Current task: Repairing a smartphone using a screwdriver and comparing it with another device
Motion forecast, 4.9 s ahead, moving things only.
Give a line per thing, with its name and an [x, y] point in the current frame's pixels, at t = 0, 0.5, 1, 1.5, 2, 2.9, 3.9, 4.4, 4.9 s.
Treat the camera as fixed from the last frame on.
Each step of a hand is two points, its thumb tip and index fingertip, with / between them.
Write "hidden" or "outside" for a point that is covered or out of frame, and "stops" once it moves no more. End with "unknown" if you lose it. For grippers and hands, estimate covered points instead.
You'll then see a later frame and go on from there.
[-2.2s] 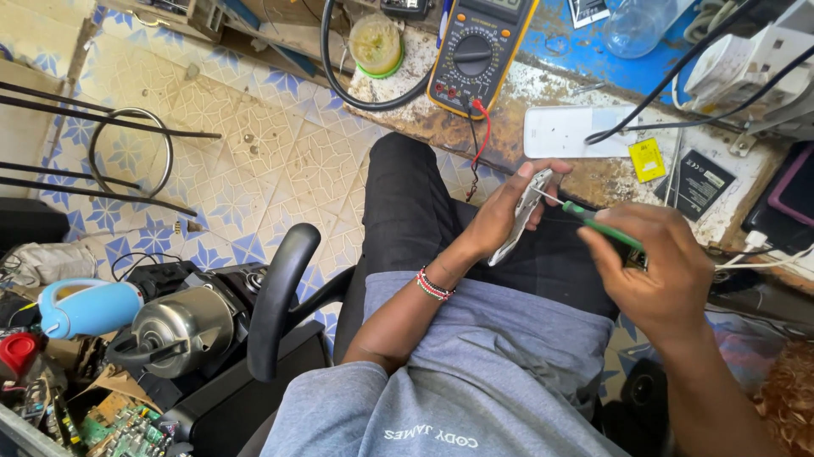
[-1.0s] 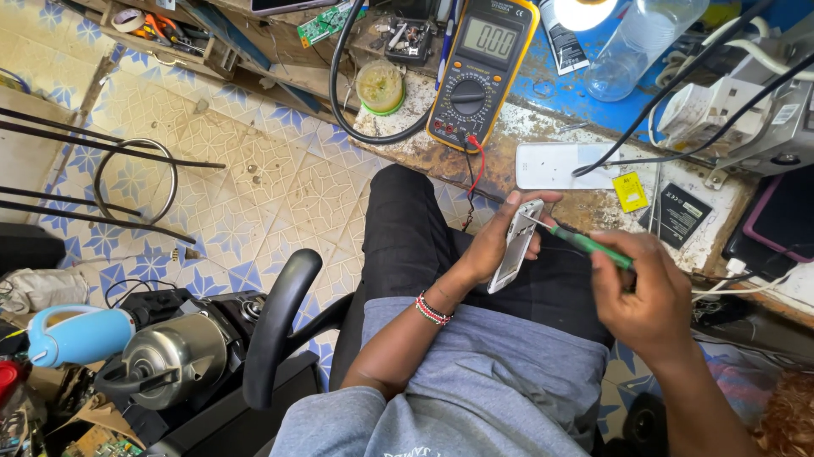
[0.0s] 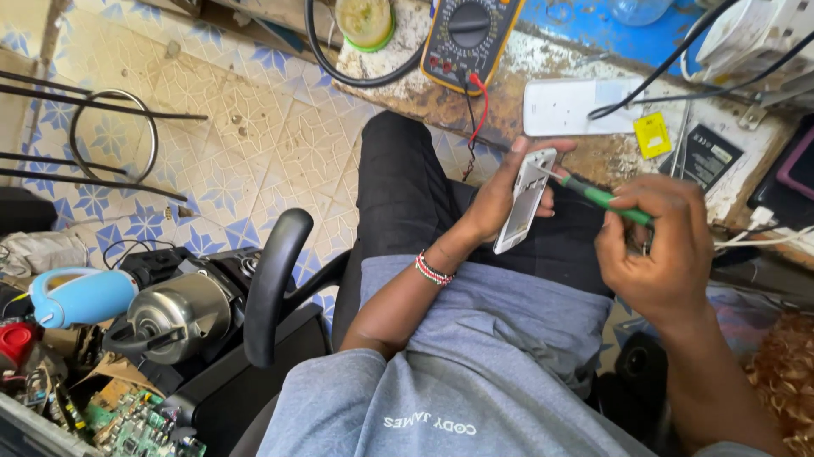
white smartphone with back cover removed: [525, 199] [526, 202] [522, 182] [521, 182] [516, 184] [515, 192] [521, 196] stops
green-handled screwdriver: [600, 198] [598, 193] [610, 157] [561, 201] [565, 207] [574, 204] [577, 207] stops
left hand: [521, 140]/[571, 146] [514, 138]/[571, 147] [483, 115]/[569, 115] [485, 112]/[567, 108] [496, 124]/[563, 114] [498, 130]/[556, 123] [506, 130]/[562, 130] [505, 131]/[561, 132] [495, 126]/[561, 131]
right hand: [614, 210]/[626, 201] [616, 201]/[619, 194] [619, 172]/[618, 158] [582, 212]/[582, 202] [589, 215]/[594, 212] [598, 215]/[595, 192] [601, 217]/[600, 199] [597, 222]/[604, 200] [604, 209]/[604, 202]

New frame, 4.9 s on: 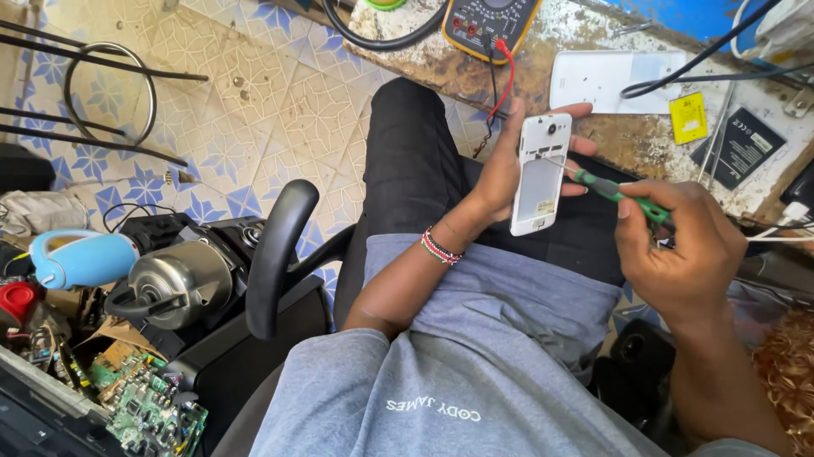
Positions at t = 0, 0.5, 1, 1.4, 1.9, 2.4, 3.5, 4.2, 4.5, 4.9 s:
white smartphone with back cover removed: [541, 174] [543, 166] [540, 158] [506, 153] [533, 125] [501, 112] [516, 118] stops
green-handled screwdriver: [607, 189] [645, 142] [650, 151] [593, 205] [610, 200] [554, 206] [557, 215] [560, 211] stops
left hand: [518, 100]/[589, 109] [506, 83]/[603, 94] [501, 77]/[593, 77] [452, 79]/[560, 66] [484, 98]/[581, 80] [458, 88]/[546, 73] [483, 94]/[557, 87] stops
right hand: [632, 197]/[633, 189] [656, 163]/[658, 142] [669, 168]/[668, 147] [552, 216]/[544, 208] [555, 198]/[554, 191] [577, 227]/[580, 213] [575, 230]/[579, 215] [579, 230]/[580, 214] [585, 231]/[584, 210] [586, 229]/[587, 207]

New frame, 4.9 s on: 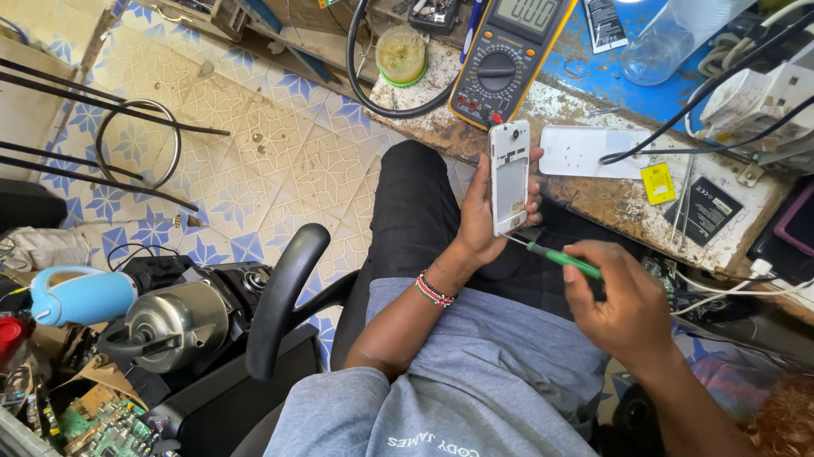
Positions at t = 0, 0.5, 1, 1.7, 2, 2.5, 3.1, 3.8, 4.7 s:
white smartphone with back cover removed: [510, 178] [512, 177] [513, 178] [527, 174] [510, 168] [504, 165] [507, 171] stops
green-handled screwdriver: [555, 256] [555, 259] [555, 257] [605, 201] [604, 231] [585, 240] [582, 250] [573, 252] [574, 243]
left hand: [483, 156]/[543, 151] [483, 157]/[544, 153] [481, 157]/[546, 157] [494, 150]/[565, 156] [476, 146]/[552, 147] [467, 146]/[548, 145] [475, 161]/[548, 149] [466, 157]/[541, 149] [476, 169]/[548, 158]
right hand: [573, 270]/[573, 251] [572, 272]/[575, 253] [573, 265]/[573, 260] [618, 217]/[615, 209] [625, 241]/[627, 236] [607, 246]/[607, 242] [606, 245]/[617, 271] [584, 255]/[601, 270] [577, 249]/[593, 251]

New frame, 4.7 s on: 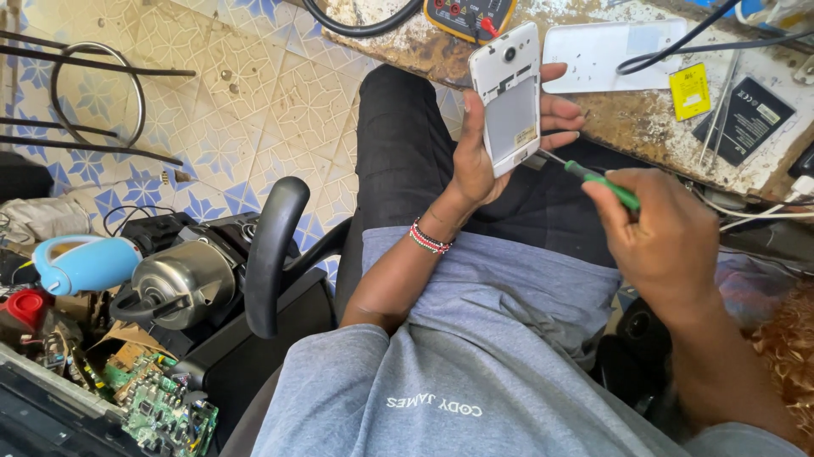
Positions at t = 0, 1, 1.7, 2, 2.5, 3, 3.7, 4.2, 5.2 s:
white smartphone with back cover removed: [507, 100] [503, 90] [506, 94] [505, 91] [494, 86] [529, 99] [524, 94] [507, 89] [493, 84]
green-handled screwdriver: [590, 178] [604, 166] [601, 165] [602, 163] [599, 161] [637, 119] [766, 66] [749, 78] [749, 78]
left hand: [468, 98]/[560, 72] [462, 82]/[557, 51] [464, 80]/[559, 51] [459, 81]/[558, 52] [446, 76]/[547, 47] [486, 76]/[578, 67] [482, 73]/[578, 65] [461, 70]/[561, 60] [444, 60]/[547, 51]
right hand: [594, 185]/[614, 185] [620, 176]/[622, 153] [622, 177]/[621, 153] [621, 178]/[626, 153] [622, 174]/[622, 161] [650, 140]/[653, 128] [725, 129]/[742, 84] outside unknown

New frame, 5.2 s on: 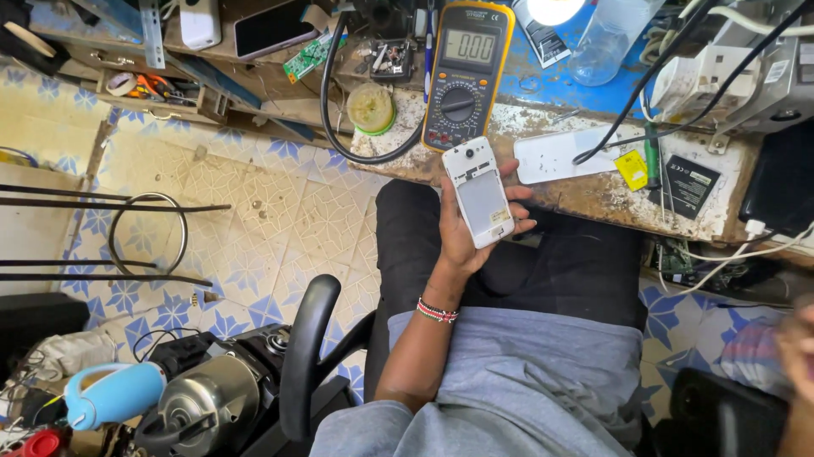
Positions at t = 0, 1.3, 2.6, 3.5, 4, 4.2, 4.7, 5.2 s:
white smartphone with back cover removed: [478, 192] [575, 253] [628, 283] [565, 247] [566, 248] [563, 246] [551, 237] [549, 239]
black smartphone in purple case: hidden [666, 283] [655, 283] [657, 272] [658, 273] [650, 274] [640, 259] [636, 260]
left hand: [439, 180]/[514, 165] [541, 234]/[624, 244] [601, 289]/[650, 268] [528, 238]/[600, 229] [529, 238]/[598, 226] [528, 237]/[598, 229] [514, 230]/[593, 228] [512, 229]/[593, 231]

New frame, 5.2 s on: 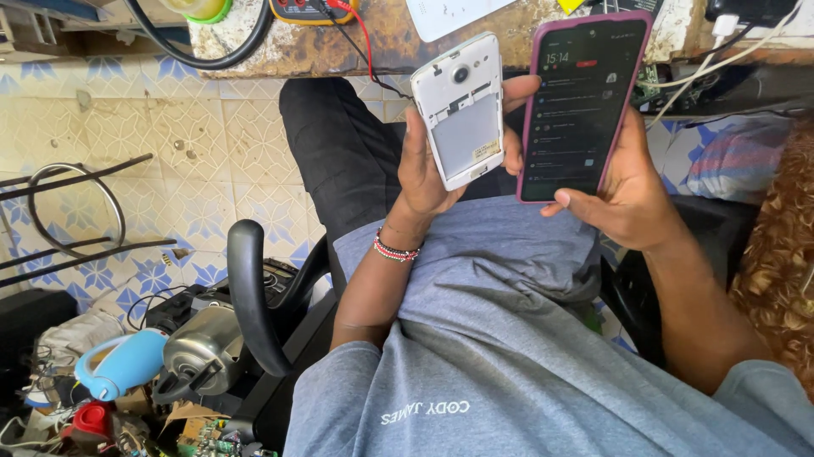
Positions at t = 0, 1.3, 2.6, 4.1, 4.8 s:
white smartphone with back cover removed: [460, 112] [454, 110] [466, 113] [499, 122] [460, 106]
black smartphone in purple case: [581, 108] [579, 106] [590, 113] [594, 132] [568, 121]
left hand: [407, 112]/[518, 83] [402, 112]/[508, 80] [413, 110]/[516, 83] [452, 108]/[550, 98] [402, 88]/[520, 70]
right hand: [557, 194]/[600, 92] [549, 207]/[589, 99] [637, 140]/[565, 80] [631, 132]/[611, 85] [569, 189]/[569, 68]

